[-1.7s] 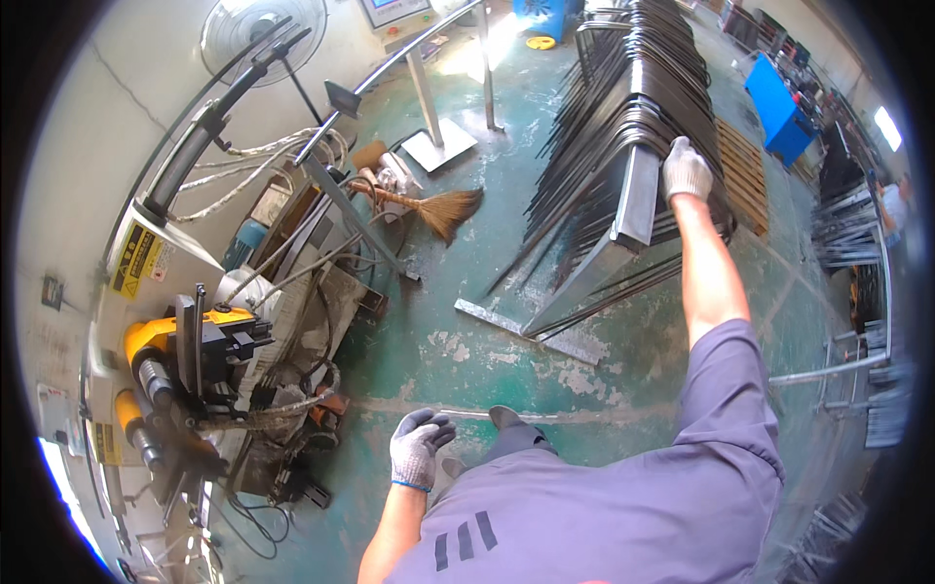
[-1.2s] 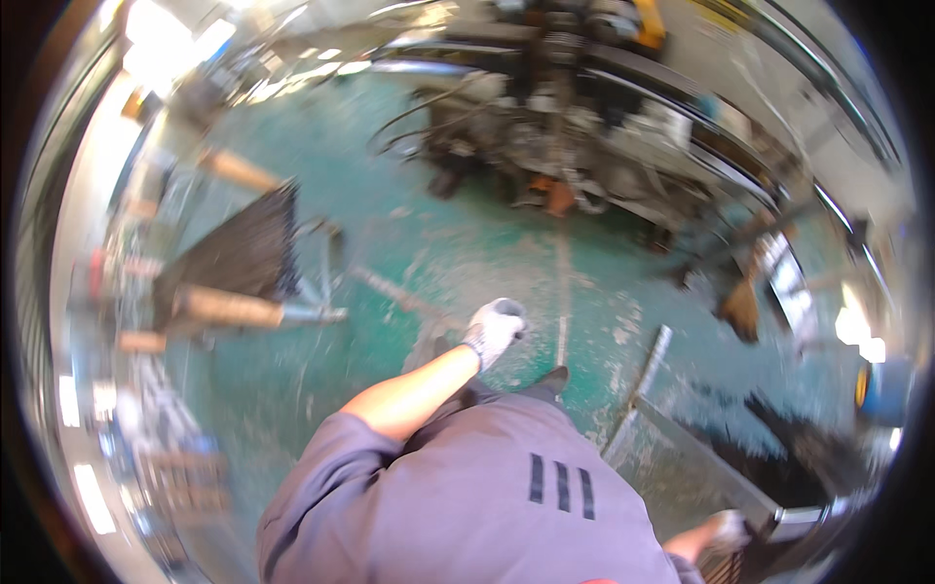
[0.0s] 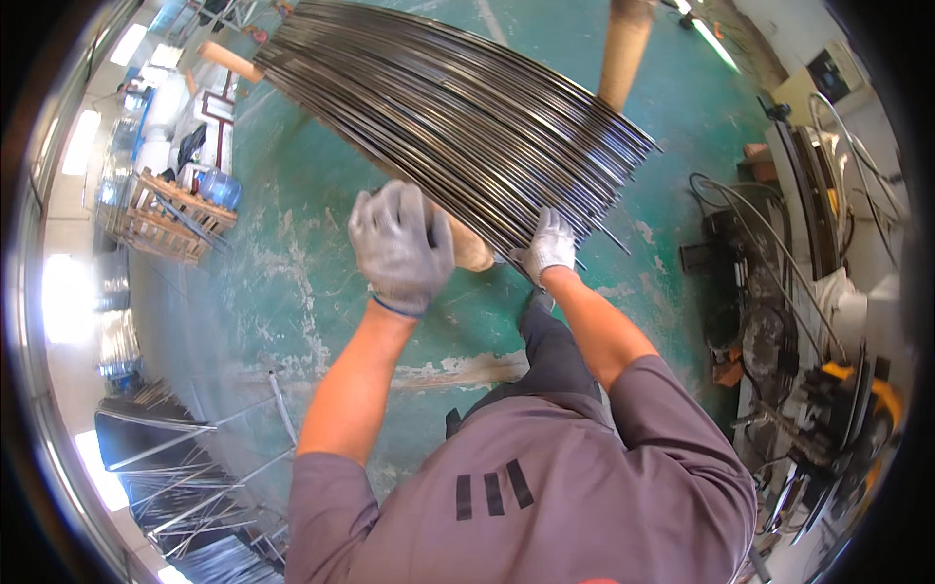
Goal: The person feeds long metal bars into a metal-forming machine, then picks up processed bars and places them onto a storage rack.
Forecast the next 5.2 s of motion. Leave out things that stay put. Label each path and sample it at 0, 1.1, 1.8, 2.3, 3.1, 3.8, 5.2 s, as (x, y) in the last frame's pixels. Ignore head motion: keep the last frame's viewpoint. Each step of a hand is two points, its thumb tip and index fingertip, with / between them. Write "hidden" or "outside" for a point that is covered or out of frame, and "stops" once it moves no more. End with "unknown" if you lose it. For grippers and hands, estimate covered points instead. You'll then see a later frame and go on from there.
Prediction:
bundle of long straight metal bars: hidden hidden (468, 216) (460, 209) (469, 218) (483, 217) (830, 400)
left hand: (435, 214)/(416, 193) (465, 262)/(458, 247) (532, 251)/(540, 257) (532, 273)/(539, 273) (554, 276)/(561, 276) (588, 282)/(597, 284) (867, 320)/(868, 318)
right hand: (517, 250)/(546, 211) (552, 221)/(579, 225) (616, 389)/(633, 390) (558, 242)/(561, 237) (681, 403)/(676, 398) (638, 361)/(645, 353) (795, 478)/(796, 476)

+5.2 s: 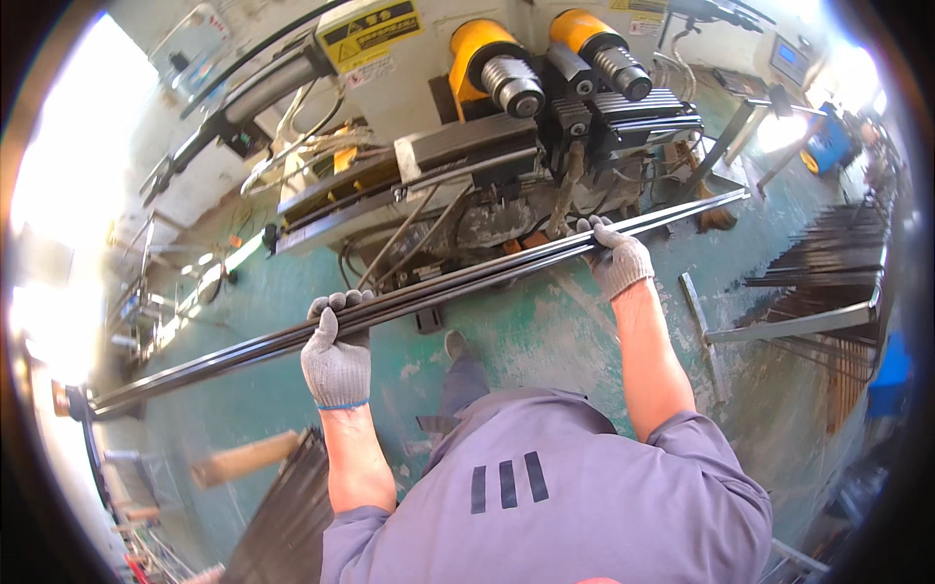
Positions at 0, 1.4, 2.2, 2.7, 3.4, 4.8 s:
bundle of long straight metal bars: (456, 283) (493, 150) (490, 159) (417, 145) (254, 177) (278, 165)
left hand: (323, 313)/(323, 304) (317, 193)/(333, 185) (346, 181)/(359, 176) (311, 205)/(326, 196) (188, 289)/(195, 288) (212, 273)/(214, 267)
right hand: (600, 226)/(600, 219) (561, 147)/(556, 145) (569, 165)/(564, 177) (583, 239)/(582, 249) (579, 323)/(578, 331) (553, 311)/(556, 317)

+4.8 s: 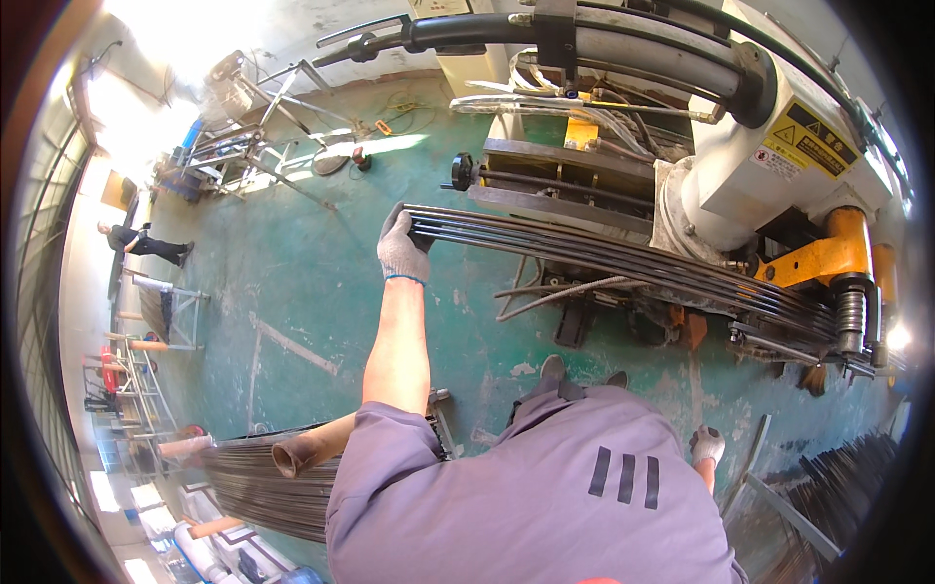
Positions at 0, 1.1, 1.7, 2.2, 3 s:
bundle of long straight metal bars: (745, 295) (824, 322) stops
left hand: (402, 211)/(406, 201) (611, 302)/(608, 293) (653, 285)/(657, 286) (640, 262)/(659, 260) (698, 106)/(683, 81)
right hand: (703, 427)/(700, 431) (732, 395)/(732, 394) (728, 414)/(726, 419) (795, 390)/(793, 387) (845, 339)/(843, 330)

